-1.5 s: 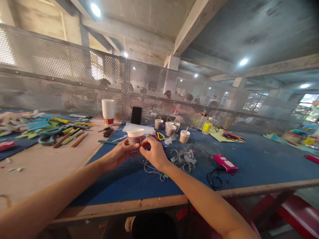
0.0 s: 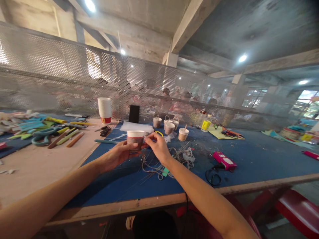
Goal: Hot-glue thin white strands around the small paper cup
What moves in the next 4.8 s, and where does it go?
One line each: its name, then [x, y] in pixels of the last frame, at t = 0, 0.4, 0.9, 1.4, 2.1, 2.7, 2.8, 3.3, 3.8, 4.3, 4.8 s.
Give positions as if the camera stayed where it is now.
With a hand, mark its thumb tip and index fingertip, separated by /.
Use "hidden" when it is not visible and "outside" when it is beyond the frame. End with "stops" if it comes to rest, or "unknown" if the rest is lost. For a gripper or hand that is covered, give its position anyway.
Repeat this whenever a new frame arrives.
small paper cup wrapped in twine: [136, 140] [136, 140] [136, 141] [137, 142] [137, 140] [136, 141] [137, 141] [135, 141] [129, 137] stops
blue hot glue gun: hidden hidden hidden hidden hidden hidden hidden hidden hidden [155, 147] [160, 130]
left hand: [139, 145]/[144, 141] [139, 145]/[145, 141] [139, 146]/[145, 142] [139, 146]/[144, 145] [138, 143]/[144, 139] [139, 145]/[145, 143] [139, 145]/[145, 144] [139, 143]/[144, 142] [134, 142]/[137, 139] [133, 142]/[136, 137] [134, 142]/[138, 137]
right hand: [144, 137]/[147, 140] [144, 138]/[147, 141] [144, 139]/[148, 141] [144, 138]/[148, 142] [144, 138]/[146, 140] [143, 139]/[147, 142] [143, 139]/[147, 142] [143, 140]/[145, 140] [138, 152]/[135, 153] [155, 149]/[164, 152] [160, 133]/[161, 136]

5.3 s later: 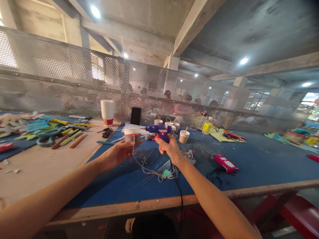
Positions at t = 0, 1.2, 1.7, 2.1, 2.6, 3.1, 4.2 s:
blue hot glue gun: [160, 131] [153, 142] stops
right hand: [157, 138]/[157, 140] [150, 147]/[152, 146] [150, 147]/[152, 145] [150, 147]/[152, 144] stops

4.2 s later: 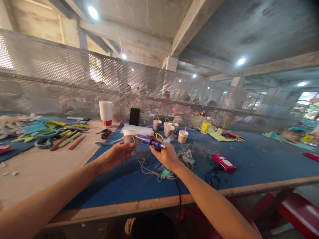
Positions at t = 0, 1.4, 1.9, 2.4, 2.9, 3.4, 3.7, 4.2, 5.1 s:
blue hot glue gun: [151, 141] [152, 141] [153, 141] [156, 137] [158, 139] [154, 149] hidden hidden hidden
left hand: [135, 146]/[136, 142] [134, 145]/[138, 140] [134, 145]/[138, 140] [134, 145]/[138, 140] [135, 145]/[138, 140] [137, 146]/[139, 142] [138, 146]/[138, 141] [139, 146]/[140, 141] [138, 146]/[144, 141]
right hand: [151, 147]/[153, 146] [152, 146]/[154, 144] [153, 145]/[154, 144] [153, 143]/[154, 145] [158, 141]/[159, 146] [156, 148]/[161, 148] [141, 143]/[143, 146] [145, 144]/[147, 143] [148, 140]/[149, 142]

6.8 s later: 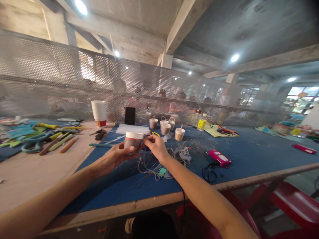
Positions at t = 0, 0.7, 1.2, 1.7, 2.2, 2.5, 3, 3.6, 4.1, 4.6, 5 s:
small paper cup wrapped in twine: [133, 143] [133, 143] [134, 143] [133, 140] [138, 135] [138, 135] [134, 134] stops
blue hot glue gun: hidden hidden hidden hidden hidden hidden hidden [151, 148] [163, 129] [159, 131] [156, 136]
left hand: [135, 147]/[141, 141] [135, 148]/[141, 142] [136, 148]/[142, 142] [133, 142]/[139, 139] [142, 139]/[145, 134] [142, 139]/[146, 135] [137, 140]/[141, 136] stops
right hand: [144, 140]/[145, 142] [144, 142]/[145, 143] [143, 141]/[145, 142] [140, 142]/[143, 140] [145, 139]/[145, 139] [145, 140]/[141, 138] [144, 142]/[139, 141] [152, 152]/[161, 155] [163, 132]/[163, 134] [156, 138]/[155, 137] [153, 140]/[154, 144]

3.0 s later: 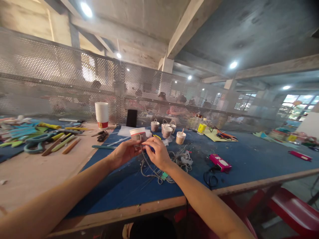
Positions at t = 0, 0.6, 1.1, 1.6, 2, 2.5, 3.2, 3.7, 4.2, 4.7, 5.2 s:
blue hot glue gun: hidden [153, 151] [165, 133] [163, 134] [160, 140] stops
right hand: [148, 146]/[143, 144] [154, 155]/[163, 158] [166, 136]/[165, 138] [160, 141]/[158, 140] [157, 144]/[157, 147] [155, 145]/[156, 143] [156, 146]/[157, 143] [156, 146]/[158, 145] [157, 146]/[158, 142] stops

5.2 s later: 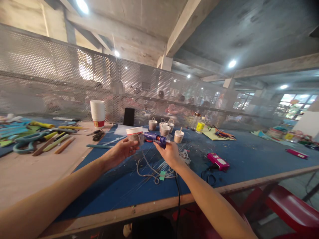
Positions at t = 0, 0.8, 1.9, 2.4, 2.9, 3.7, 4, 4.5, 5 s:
blue hot glue gun: [157, 139] [158, 138] [153, 146] [149, 152] stops
left hand: [139, 143]/[140, 138] [139, 143]/[140, 138] [140, 143]/[142, 139] [140, 143]/[143, 139] [139, 142]/[143, 137] [143, 146]/[147, 142] stops
right hand: [155, 143]/[157, 140] [156, 142]/[158, 140] [152, 149]/[158, 152] [149, 144]/[151, 146] [145, 140]/[147, 141] [149, 137]/[151, 139] stops

